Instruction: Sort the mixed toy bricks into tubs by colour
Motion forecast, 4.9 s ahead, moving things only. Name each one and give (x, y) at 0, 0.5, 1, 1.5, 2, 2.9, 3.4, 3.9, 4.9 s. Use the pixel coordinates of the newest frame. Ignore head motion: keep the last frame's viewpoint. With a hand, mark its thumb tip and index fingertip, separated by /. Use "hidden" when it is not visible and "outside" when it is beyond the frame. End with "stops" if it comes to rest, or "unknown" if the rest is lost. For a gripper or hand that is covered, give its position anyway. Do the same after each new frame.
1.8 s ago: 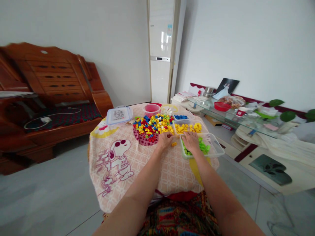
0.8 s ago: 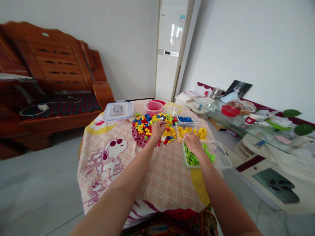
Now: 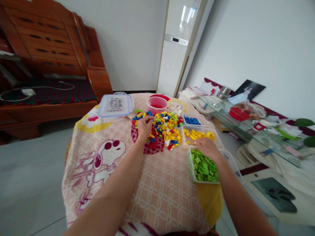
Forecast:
left hand: (152, 121)/(155, 119) (149, 121)/(151, 119) (149, 121)/(151, 119) (139, 117)/(141, 115) (144, 117)/(146, 116) (137, 121)/(138, 121) (143, 126)/(142, 124) (144, 128)/(143, 124) (146, 127)/(143, 124)
right hand: (195, 142)/(196, 148) (191, 157)/(188, 144) (174, 134)/(171, 130) (171, 133)/(170, 133) (170, 135)/(168, 135) (162, 123)/(160, 125) (160, 123)/(157, 125) (171, 122)/(169, 122) (194, 117)/(200, 115)

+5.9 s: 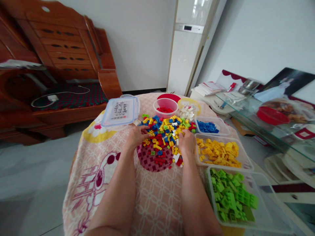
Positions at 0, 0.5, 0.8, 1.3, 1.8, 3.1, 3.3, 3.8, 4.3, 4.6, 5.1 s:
small yellow brick: (181, 134) (195, 124) (205, 128) hidden hidden hidden hidden hidden hidden hidden hidden
right hand: (181, 133)/(181, 132) (197, 126)/(198, 125) (212, 126)/(212, 126) (190, 128)/(187, 125) (185, 140)/(180, 136) (184, 134)/(181, 130) (181, 136)/(179, 133) (177, 138)/(177, 133) (178, 136)/(177, 132) (183, 132)/(182, 129) (208, 128)/(207, 124)

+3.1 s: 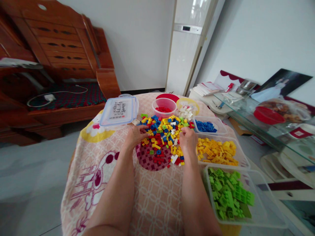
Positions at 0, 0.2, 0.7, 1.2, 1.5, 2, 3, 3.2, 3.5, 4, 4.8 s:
left hand: (152, 135)/(150, 130) (152, 135)/(150, 130) (153, 135)/(150, 130) (153, 134)/(149, 130) (152, 134)/(149, 130) (150, 129)/(150, 126) (192, 157)/(195, 150) (189, 151)/(190, 149) (174, 140)/(177, 137) (191, 154)/(193, 149) (171, 140)/(174, 142)
right hand: (183, 133)/(180, 130) (180, 135)/(177, 133) (176, 137)/(175, 133) (177, 135)/(175, 132) (182, 132)/(180, 129) (206, 127)/(204, 124) (208, 125)/(204, 123) (207, 126)/(203, 122) (197, 127)/(192, 124) (195, 127)/(190, 124) (192, 128)/(188, 126)

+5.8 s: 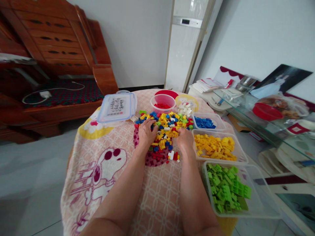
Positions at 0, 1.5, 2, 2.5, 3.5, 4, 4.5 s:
handful of yellow bricks: hidden hidden hidden hidden (177, 132) (197, 144) hidden
right hand: (180, 136)/(176, 133) (180, 134)/(177, 135) (181, 133)/(177, 137) (181, 134)/(176, 136) (179, 133)/(176, 131) (200, 130)/(198, 126) (185, 130)/(183, 132)

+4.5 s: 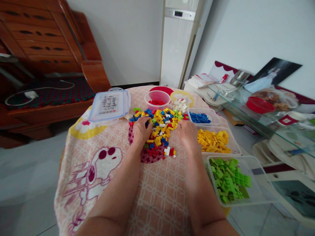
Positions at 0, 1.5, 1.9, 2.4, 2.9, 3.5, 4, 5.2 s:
left hand: (150, 123)/(151, 119) (151, 123)/(152, 119) (151, 123)/(152, 120) (163, 127)/(164, 127) (172, 153)/(174, 156) (143, 120)/(144, 114) (144, 123)/(143, 118) (144, 123)/(144, 118)
right hand: (180, 126)/(178, 128) (175, 128)/(172, 132) (189, 123)/(187, 126) (179, 125)/(177, 130) (185, 120)/(180, 123) (179, 125)/(175, 127) (177, 130)/(172, 131) (176, 133)/(172, 134)

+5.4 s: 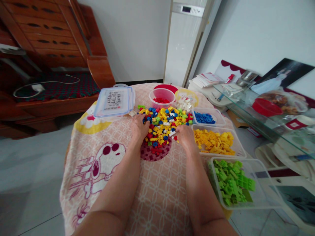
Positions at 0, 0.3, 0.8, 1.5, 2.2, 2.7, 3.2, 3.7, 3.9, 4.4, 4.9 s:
right hand: (180, 134)/(175, 134) (180, 134)/(175, 134) (181, 131)/(175, 127) (193, 126)/(188, 123) (178, 138)/(174, 137) (178, 137)/(174, 137) (179, 135)/(174, 135) (180, 135)/(175, 135) (180, 135)/(176, 134) (182, 133)/(175, 130) (182, 132)/(177, 130)

